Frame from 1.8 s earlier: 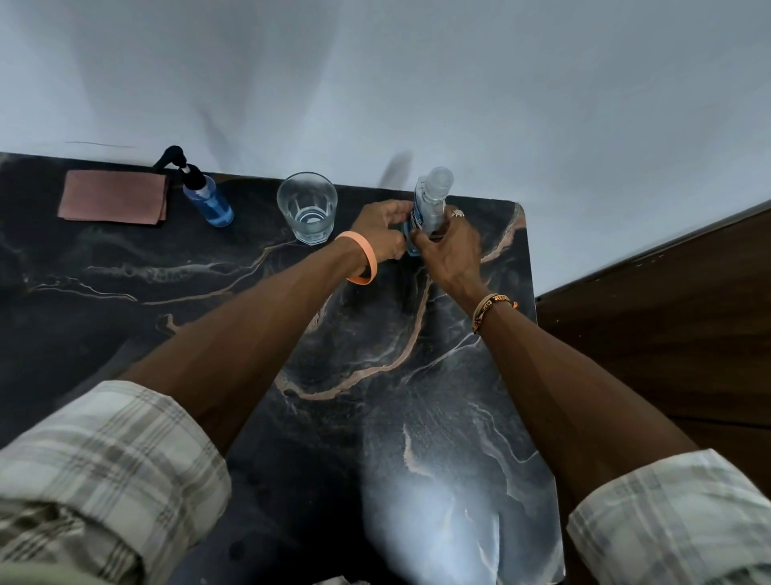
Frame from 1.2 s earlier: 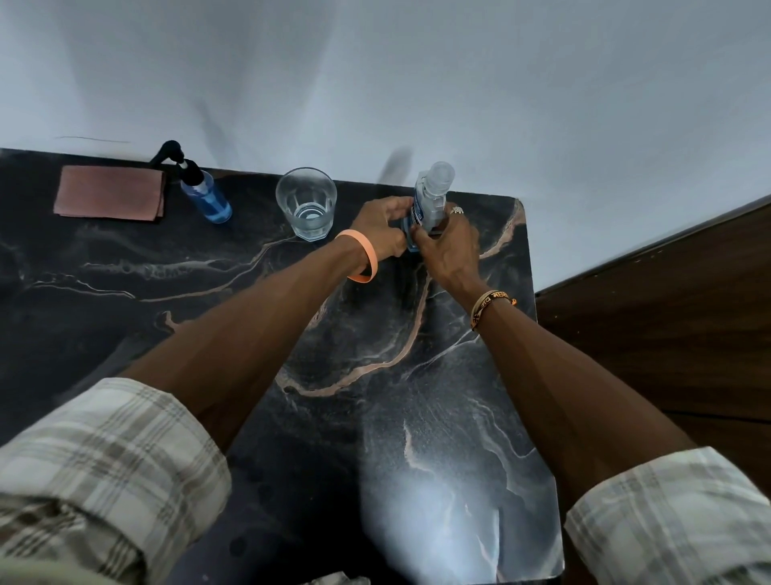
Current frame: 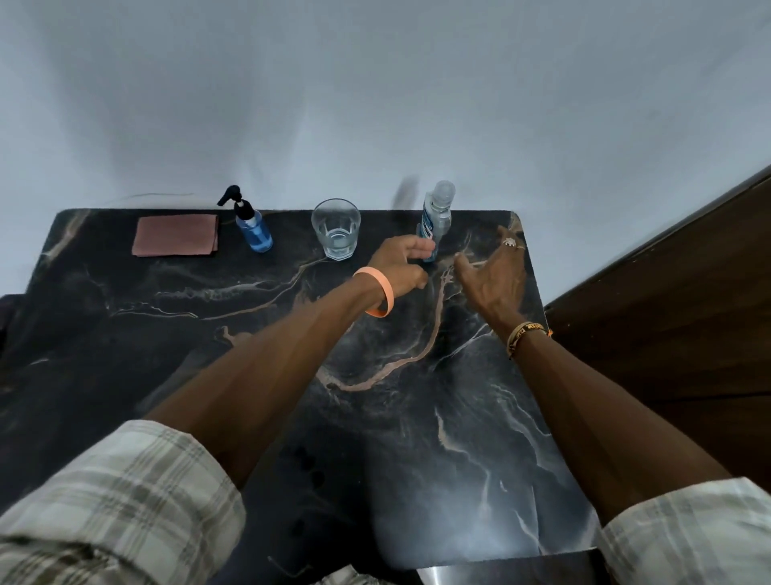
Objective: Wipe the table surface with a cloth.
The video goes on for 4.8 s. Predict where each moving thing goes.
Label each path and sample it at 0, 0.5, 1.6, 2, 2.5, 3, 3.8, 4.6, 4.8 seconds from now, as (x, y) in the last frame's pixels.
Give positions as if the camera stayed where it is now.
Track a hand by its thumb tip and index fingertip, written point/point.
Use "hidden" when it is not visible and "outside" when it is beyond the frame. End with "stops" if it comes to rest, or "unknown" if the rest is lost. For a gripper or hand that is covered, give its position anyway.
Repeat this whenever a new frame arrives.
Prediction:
folded pink cloth: (176, 235) (176, 235) (176, 238) (174, 259) (217, 331) (332, 498) (345, 462) (320, 434) (316, 459)
left hand: (420, 287)/(432, 251) (265, 334)/(282, 311) (144, 243)/(146, 250) (153, 263)/(149, 263) (200, 332)/(196, 331) (249, 505)/(195, 462) (246, 506)/(196, 463) (270, 493)/(271, 448) (263, 485)/(264, 438)
right hand: (456, 253)/(494, 231) (283, 301)/(308, 320) (165, 267)/(170, 248) (167, 300)/(181, 251) (233, 352)/(210, 323) (320, 523)/(297, 492) (333, 480)/(317, 457) (300, 456)/(287, 430) (286, 491)/(274, 463)

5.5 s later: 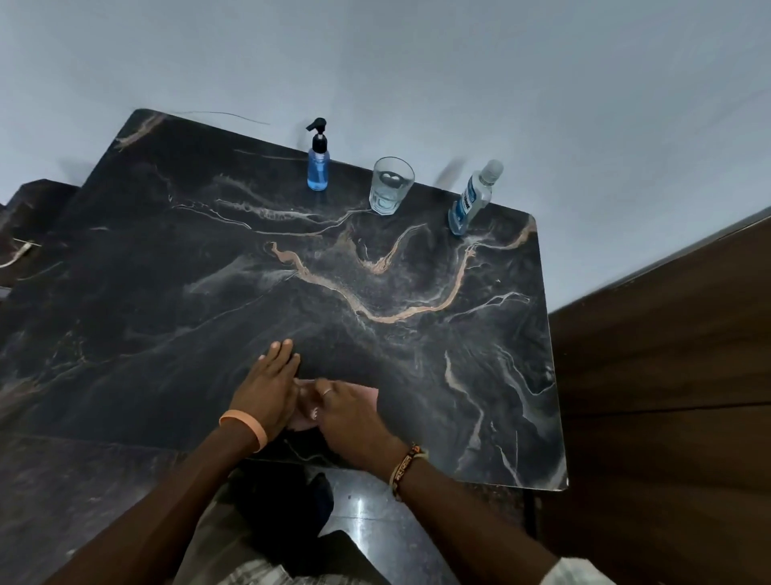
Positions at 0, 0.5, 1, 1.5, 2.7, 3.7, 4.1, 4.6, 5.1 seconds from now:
folded pink cloth: (335, 404) (334, 348) (357, 270) (388, 277) (394, 337) (178, 410) (344, 425) (227, 350) (157, 347)
left hand: (295, 375)/(295, 346) (293, 373)/(293, 347) (287, 321)/(275, 292) (290, 310)/(310, 283) (341, 293)/(356, 271) (223, 360)/(239, 347) (247, 388)/(260, 358) (173, 371)/(174, 349) (107, 347)/(99, 335)
right hand: (317, 420)/(304, 396) (320, 372)/(306, 342) (348, 288)/(341, 265) (372, 297)/(376, 271) (382, 358)/(388, 334) (163, 434)/(169, 394) (336, 446)/(339, 419) (216, 379)/(206, 350) (140, 403)/(123, 380)

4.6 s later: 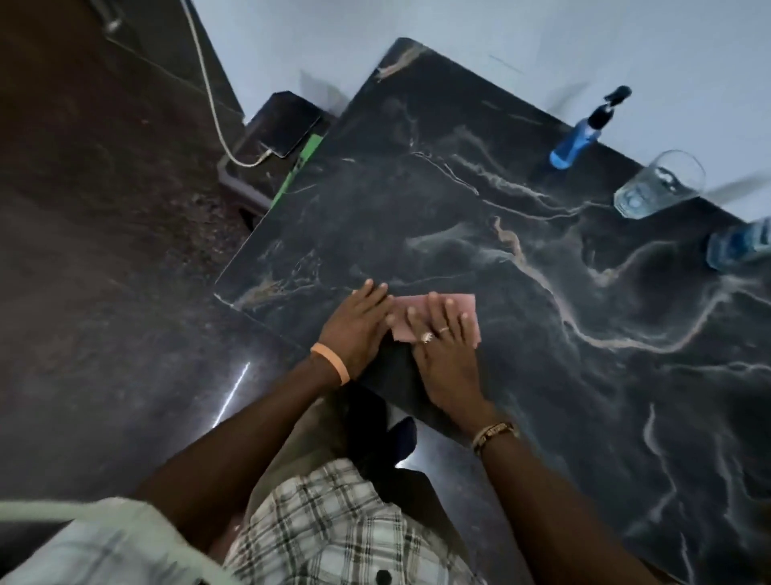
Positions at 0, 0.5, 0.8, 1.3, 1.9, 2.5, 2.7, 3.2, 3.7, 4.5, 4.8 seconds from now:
folded pink cloth: (434, 317) (373, 290) (342, 251) (487, 254) (430, 227) (418, 139) (382, 166) (492, 204) (553, 245) (649, 413) (713, 377)
left hand: (383, 318)/(386, 297) (340, 278)/(332, 262) (316, 243)/(307, 229) (449, 262)/(452, 255) (384, 199)/(402, 187) (370, 127)/(368, 113) (345, 145)/(348, 139) (464, 199)/(469, 186) (523, 266)/(513, 238) (632, 394)/(642, 368) (672, 396)/(688, 375)
right hand: (419, 342)/(413, 308) (350, 336)/(339, 308) (324, 302)/(309, 275) (486, 290)/(492, 277) (397, 228)/(406, 197) (393, 132)/(398, 106) (342, 181)/(340, 156) (459, 225)/(457, 205) (543, 269)/(541, 245) (616, 444)/(627, 429) (705, 402)/(699, 375)

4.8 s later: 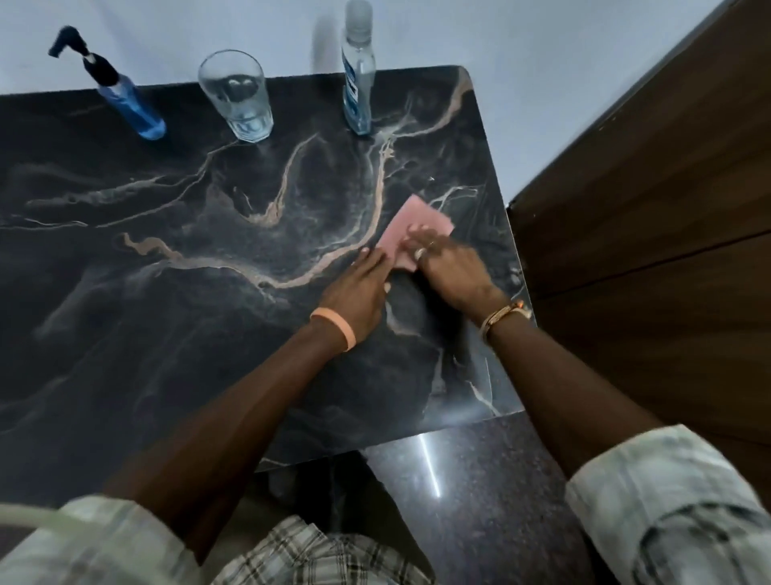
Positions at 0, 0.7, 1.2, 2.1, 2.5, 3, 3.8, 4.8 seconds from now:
folded pink cloth: (414, 232) (389, 277) (331, 325) (209, 296) (219, 352) (21, 195) (102, 205) (441, 292)
left hand: (381, 280)/(385, 249) (327, 322)/(335, 302) (287, 346)/(297, 313) (149, 343)/(164, 314) (157, 367)/(186, 335) outside (62, 229)/(97, 202) (394, 272)/(413, 243)
right hand: (421, 258)/(408, 236) (386, 305)/(379, 283) (310, 384)/(304, 351) (206, 331)/(190, 313) (184, 377)/(201, 341) (28, 170)/(25, 163) (109, 208)/(143, 207) (463, 326)/(467, 332)

